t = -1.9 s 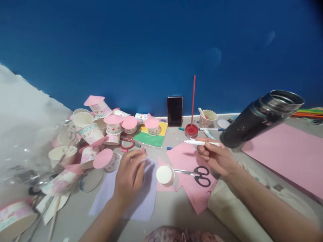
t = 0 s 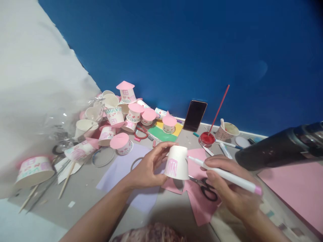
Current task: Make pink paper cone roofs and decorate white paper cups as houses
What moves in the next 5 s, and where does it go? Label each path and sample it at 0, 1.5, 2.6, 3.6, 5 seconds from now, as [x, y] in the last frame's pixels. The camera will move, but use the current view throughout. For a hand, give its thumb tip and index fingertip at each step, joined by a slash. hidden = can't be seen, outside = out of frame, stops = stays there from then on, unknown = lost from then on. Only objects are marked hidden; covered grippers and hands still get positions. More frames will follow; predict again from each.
white paper cup with pink drawing: [177, 163] [179, 166] [178, 165] [179, 166] [180, 169]
left hand: [173, 178]/[178, 147] [175, 185]/[180, 150] [174, 182]/[178, 148] [175, 184]/[178, 150] [180, 196]/[181, 152]
right hand: [208, 169]/[206, 166] [208, 169]/[205, 169] [207, 173]/[204, 176] [212, 174]/[205, 176] [214, 172]/[209, 175]

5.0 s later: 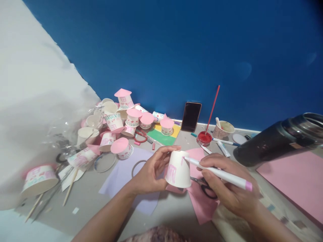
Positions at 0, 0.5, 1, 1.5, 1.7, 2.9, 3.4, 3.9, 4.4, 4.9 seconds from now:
white marker with pink end: [217, 172] [220, 171] [222, 174] [221, 174] [222, 173] [225, 174] [225, 178] [223, 186] [223, 187] [230, 180]
left hand: [178, 194]/[177, 151] [176, 189]/[176, 152] [175, 189]/[175, 152] [175, 188]/[175, 153] [175, 188]/[175, 153] [175, 191]/[174, 154] [175, 187]/[173, 153] [177, 189]/[174, 153] stops
right hand: [206, 167]/[201, 170] [209, 166]/[204, 168] [211, 169]/[206, 171] [210, 167]/[205, 171] [210, 166]/[206, 170] [210, 168]/[206, 170] [211, 171]/[206, 174] [209, 178]/[204, 180] [207, 177]/[204, 180] [213, 170]/[210, 176]

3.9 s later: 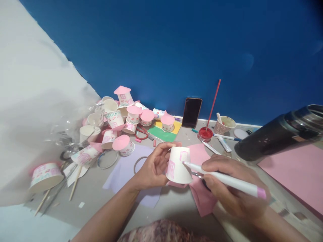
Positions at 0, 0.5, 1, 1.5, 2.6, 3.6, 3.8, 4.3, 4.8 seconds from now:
white marker with pink end: [222, 178] [223, 179] [230, 172] [228, 174] [227, 174] [222, 180] [226, 179] [229, 175] [232, 171]
right hand: [208, 171]/[204, 172] [207, 170]/[203, 173] [213, 163]/[210, 169] [211, 165]/[209, 173] [210, 166]/[209, 175] [206, 172]/[201, 176] [207, 170]/[202, 176] [210, 165]/[208, 175] [214, 163]/[212, 170]

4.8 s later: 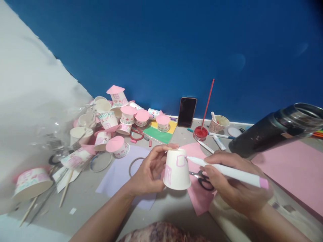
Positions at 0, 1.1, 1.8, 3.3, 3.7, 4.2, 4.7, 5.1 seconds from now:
white marker with pink end: [226, 171] [223, 173] [224, 174] [222, 177] [224, 175] [224, 175] [228, 177] [225, 179]
right hand: [208, 163]/[206, 170] [206, 165]/[204, 174] [206, 164]/[203, 171] [205, 167]/[201, 175] [206, 165]/[202, 174] [207, 167]/[202, 174] [211, 168]/[205, 173] [208, 172]/[204, 182]

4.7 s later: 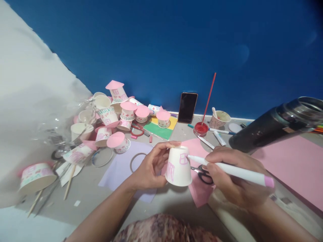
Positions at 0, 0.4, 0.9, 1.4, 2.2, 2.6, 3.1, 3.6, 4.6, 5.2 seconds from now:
white marker with pink end: [229, 169] [225, 172] [217, 150] [201, 148] [209, 146] [193, 156] [197, 144] [218, 164] [214, 164] [213, 165]
white paper cup with pink drawing: [179, 165] [178, 165] [175, 156] [181, 159] [158, 159] [176, 173] [173, 152] [170, 149] [173, 151] [174, 152]
left hand: [175, 182]/[174, 150] [174, 182]/[173, 149] [175, 177]/[171, 142] [176, 193]/[163, 134] [159, 152]/[177, 163] [175, 155]/[194, 173] [174, 169]/[166, 135] [170, 166]/[163, 134] [171, 167]/[167, 136] [170, 169]/[169, 138]
right hand: [211, 161]/[206, 167] [208, 165]/[204, 175] [199, 157]/[198, 142] [187, 177]/[186, 142] [192, 165]/[195, 138] [185, 193]/[180, 148] [185, 166]/[188, 136] [202, 162]/[199, 160] [198, 162]/[197, 163] [199, 163]/[194, 163]

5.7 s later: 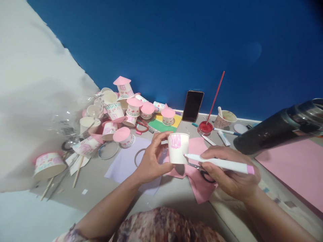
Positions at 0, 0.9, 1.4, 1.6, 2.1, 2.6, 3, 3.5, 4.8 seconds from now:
white marker with pink end: [219, 163] [220, 163] [219, 167] [220, 167] [220, 167] [223, 164] [222, 165] [224, 165] [229, 165]
left hand: [176, 164]/[173, 134] [177, 166]/[174, 136] [177, 165]/[174, 135] [177, 164]/[173, 135] [178, 166]/[173, 135] [178, 167]/[174, 136] [179, 167]/[175, 136] [180, 168]/[176, 137] [180, 170]/[173, 135]
right hand: [205, 159]/[200, 162] [206, 158]/[200, 161] [204, 163]/[200, 169] [204, 163]/[202, 169] [204, 162]/[201, 168] [209, 159]/[203, 162] [209, 159]/[202, 164] [210, 159]/[204, 164] [213, 159]/[209, 165]

